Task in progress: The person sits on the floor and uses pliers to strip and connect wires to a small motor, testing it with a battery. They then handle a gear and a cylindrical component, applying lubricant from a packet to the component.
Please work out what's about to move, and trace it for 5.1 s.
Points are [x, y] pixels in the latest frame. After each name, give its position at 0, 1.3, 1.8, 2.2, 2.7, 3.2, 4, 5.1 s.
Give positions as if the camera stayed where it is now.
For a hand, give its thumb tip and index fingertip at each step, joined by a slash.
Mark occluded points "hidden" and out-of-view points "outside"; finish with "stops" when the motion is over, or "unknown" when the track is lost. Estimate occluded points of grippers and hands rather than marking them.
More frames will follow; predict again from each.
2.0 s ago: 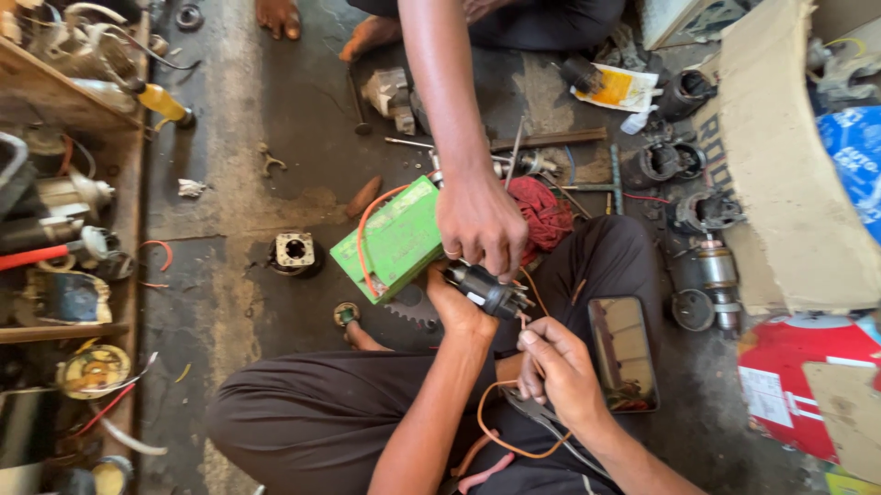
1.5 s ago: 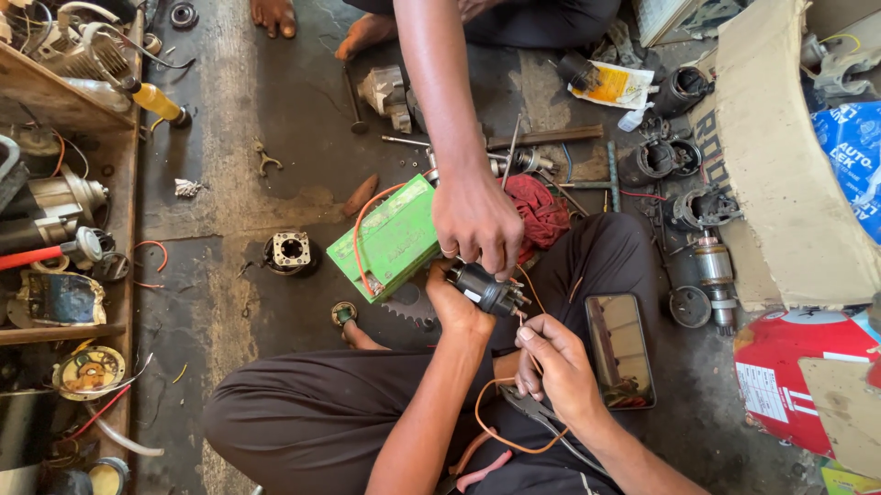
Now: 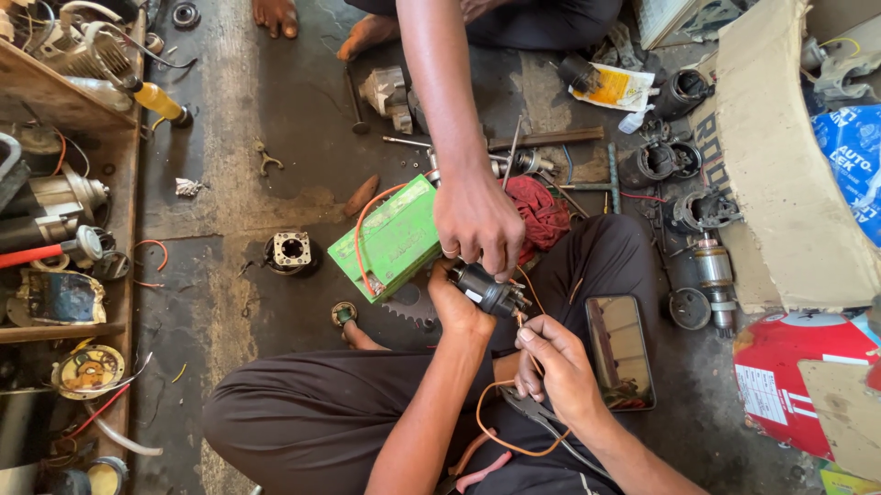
black cylindrical starter solenoid: [486, 290] [500, 290] [487, 286] [490, 302] [523, 325] [499, 320] [502, 350] [504, 320]
small silver metal plunger: hidden hidden hidden hidden [533, 320] [566, 281] [593, 328] hidden
thin orange test wire: [493, 436] [521, 381] [505, 389] [510, 402] [533, 419] [536, 411] [559, 395] [519, 414]
left hand: [444, 253]/[463, 242] [448, 259]/[477, 252] [445, 271]/[466, 257] [453, 257]/[489, 263] [541, 348]/[522, 259] [526, 336]/[504, 260] [466, 309]/[504, 309] [431, 336]/[456, 324]
right hand: [526, 331]/[521, 348] [577, 333]/[555, 328] [554, 329]/[552, 336] [550, 330]/[548, 341] [545, 312]/[535, 307] [594, 271]/[568, 275] [594, 289]/[587, 311] [488, 343]/[502, 298]

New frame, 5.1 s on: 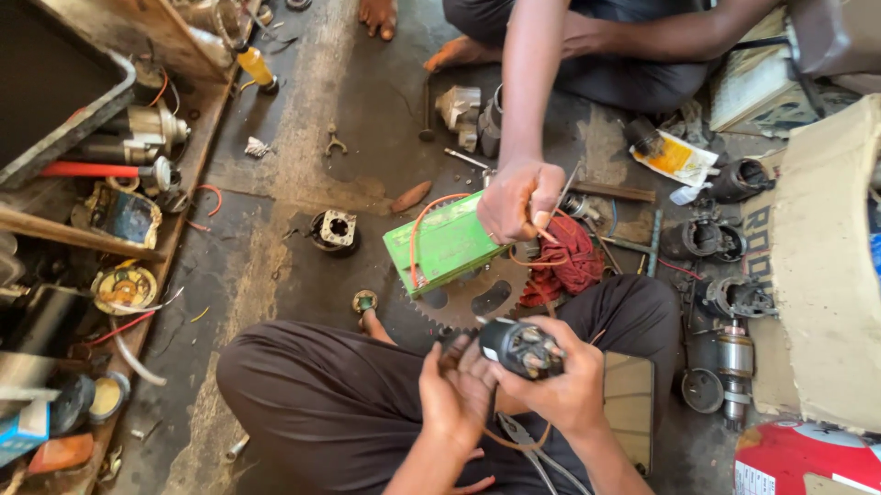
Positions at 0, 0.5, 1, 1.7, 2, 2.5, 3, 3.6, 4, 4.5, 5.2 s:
black cylindrical starter solenoid: [519, 348] [511, 334] [589, 342] [560, 368] [558, 368] [582, 349] [563, 361] [495, 341] [518, 362] [516, 355] [522, 365]
small silver metal plunger: hidden hidden hidden hidden hidden hidden hidden [578, 410] [588, 369] [559, 372] [528, 363]
thin orange test wire: [512, 443] [520, 425] [486, 391] [461, 404] [454, 408] [475, 390] [544, 465] [532, 458] [513, 438] [512, 452] [528, 480]
left hand: [440, 345]/[467, 341] [456, 340]/[473, 335] [560, 415]/[547, 365] [557, 398]/[539, 375] [553, 395]/[522, 373] [435, 337]/[415, 334] [514, 403]/[508, 333] [529, 374]/[517, 332] [543, 390]/[530, 343] [542, 383]/[528, 338] [549, 398]/[534, 347]
right hand: [498, 366]/[522, 326] [490, 347]/[510, 312] [618, 349]/[597, 360] [563, 391]/[568, 348] [563, 387]/[570, 358] [622, 348]/[584, 363] [601, 350]/[540, 359] [599, 389]/[553, 386] [588, 371]/[563, 345] [565, 378]/[559, 355] [538, 369]/[540, 335]

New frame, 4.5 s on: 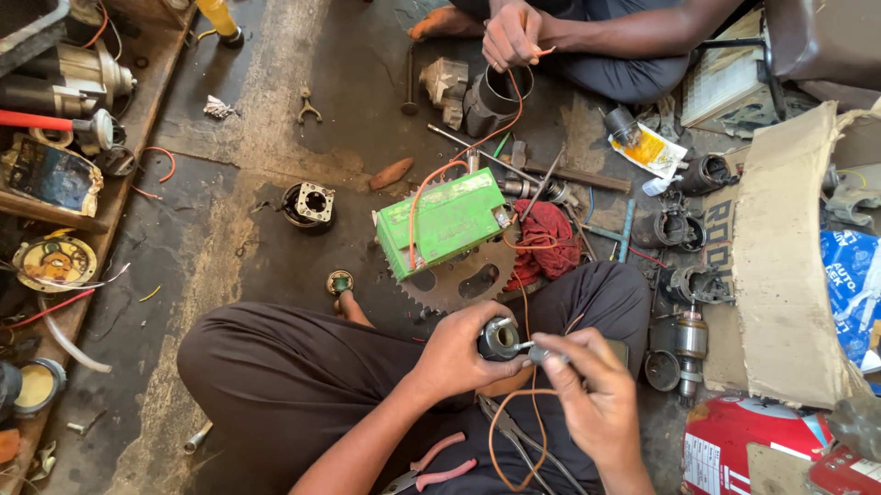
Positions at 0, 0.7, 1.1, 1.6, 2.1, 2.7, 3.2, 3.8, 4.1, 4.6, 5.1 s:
black cylindrical starter solenoid: [498, 338] [504, 348] [477, 342] [462, 317] [462, 299] [453, 292] [452, 295] [457, 294] stops
small silver metal plunger: [542, 355] [511, 346] [472, 312] hidden hidden hidden hidden hidden hidden hidden hidden
thin orange test wire: [496, 433] [511, 459] [512, 459] [522, 394] [540, 334] [566, 317] [555, 324] [553, 326] [563, 320] [562, 327] [571, 322]
left hand: [524, 365]/[510, 321] [530, 380]/[516, 330] [465, 292]/[496, 321] [423, 284]/[461, 286] [419, 272]/[458, 268] [409, 262]/[442, 255] [411, 259]/[445, 249] [412, 256]/[452, 248] stops
right hand: [548, 361]/[542, 338] [521, 352]/[524, 319] [583, 338]/[550, 341] [571, 371]/[549, 375] [527, 377]/[510, 355] [521, 362]/[523, 333] [499, 355]/[499, 351] [527, 354]/[532, 332] [519, 347]/[512, 332] [520, 346]/[520, 333] [521, 333]/[524, 320]

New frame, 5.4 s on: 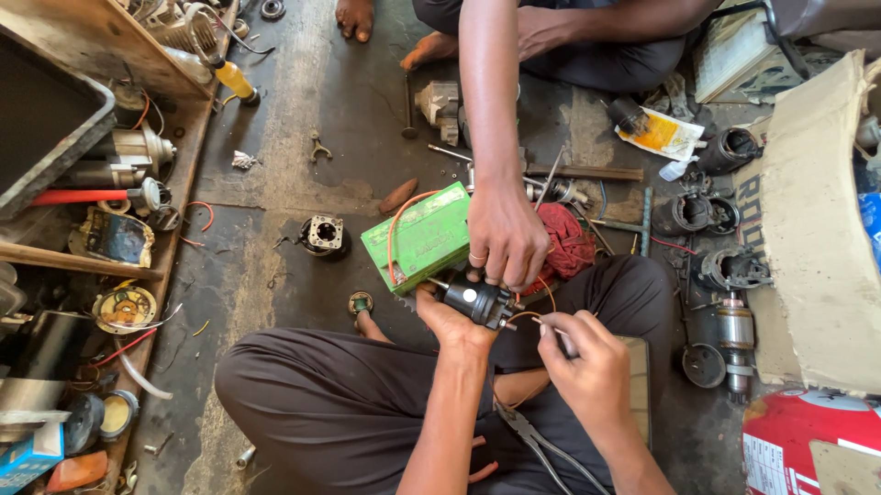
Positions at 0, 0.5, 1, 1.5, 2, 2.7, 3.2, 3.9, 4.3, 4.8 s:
black cylindrical starter solenoid: [478, 302] [478, 302] [477, 301] [487, 305] [499, 302] [516, 296] [536, 301] [560, 335] [591, 319] [460, 312]
small silver metal plunger: hidden hidden hidden hidden hidden hidden hidden [503, 325] [586, 294] [438, 281]
thin orange test wire: [530, 315] [536, 316] [520, 355] [516, 367] stops
left hand: [430, 272]/[456, 253] [429, 273]/[456, 253] [429, 273]/[454, 251] [438, 271]/[469, 259] [456, 274]/[488, 262] [473, 275]/[496, 263] [499, 297]/[512, 268] [533, 358]/[522, 278] [576, 312]/[577, 263] [428, 258]/[467, 269]
right hand: [542, 329]/[542, 318] [538, 333]/[541, 324] [529, 383]/[521, 370] [504, 482]/[484, 462] [568, 382]/[552, 363] [529, 326]/[539, 280] [557, 329]/[565, 292] [594, 361]/[605, 325] [589, 378]/[618, 345] [601, 351]/[604, 332]

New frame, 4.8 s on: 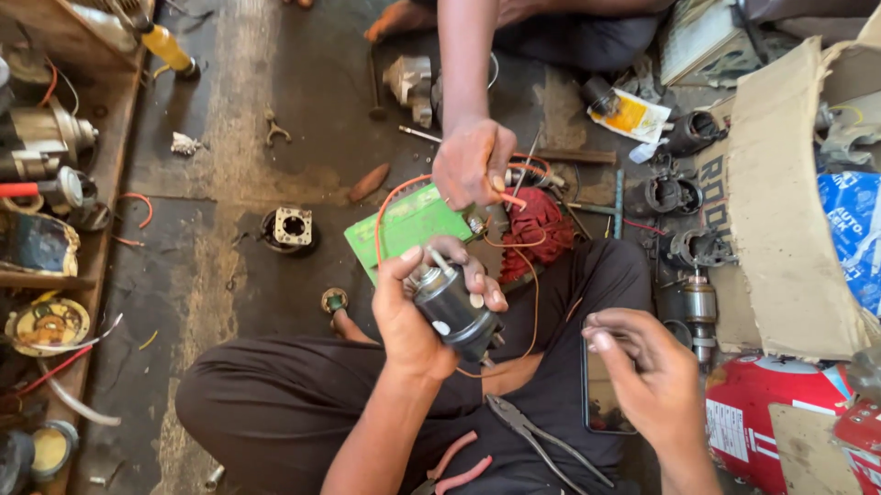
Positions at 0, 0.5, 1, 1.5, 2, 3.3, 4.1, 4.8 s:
black cylindrical starter solenoid: [456, 311] [485, 323] [489, 301] [492, 300] [470, 307] [459, 301] stops
thin orange test wire: [523, 353] [523, 353] [549, 344] [539, 339] [538, 333] [559, 303] [557, 293] [567, 340]
left hand: [418, 254]/[460, 265] [447, 266]/[480, 274] [447, 263]/[475, 265] [451, 263]/[473, 257] [431, 281]/[452, 272] [415, 281]/[434, 271] [405, 280]/[430, 261] [403, 276]/[431, 262]
right hand: [591, 338]/[592, 319] [498, 299]/[493, 289] [520, 406]/[519, 373] [535, 378]/[535, 364] [535, 365]/[535, 352] [500, 330]/[508, 312] [504, 316]/[500, 308] [535, 345]/[521, 349]

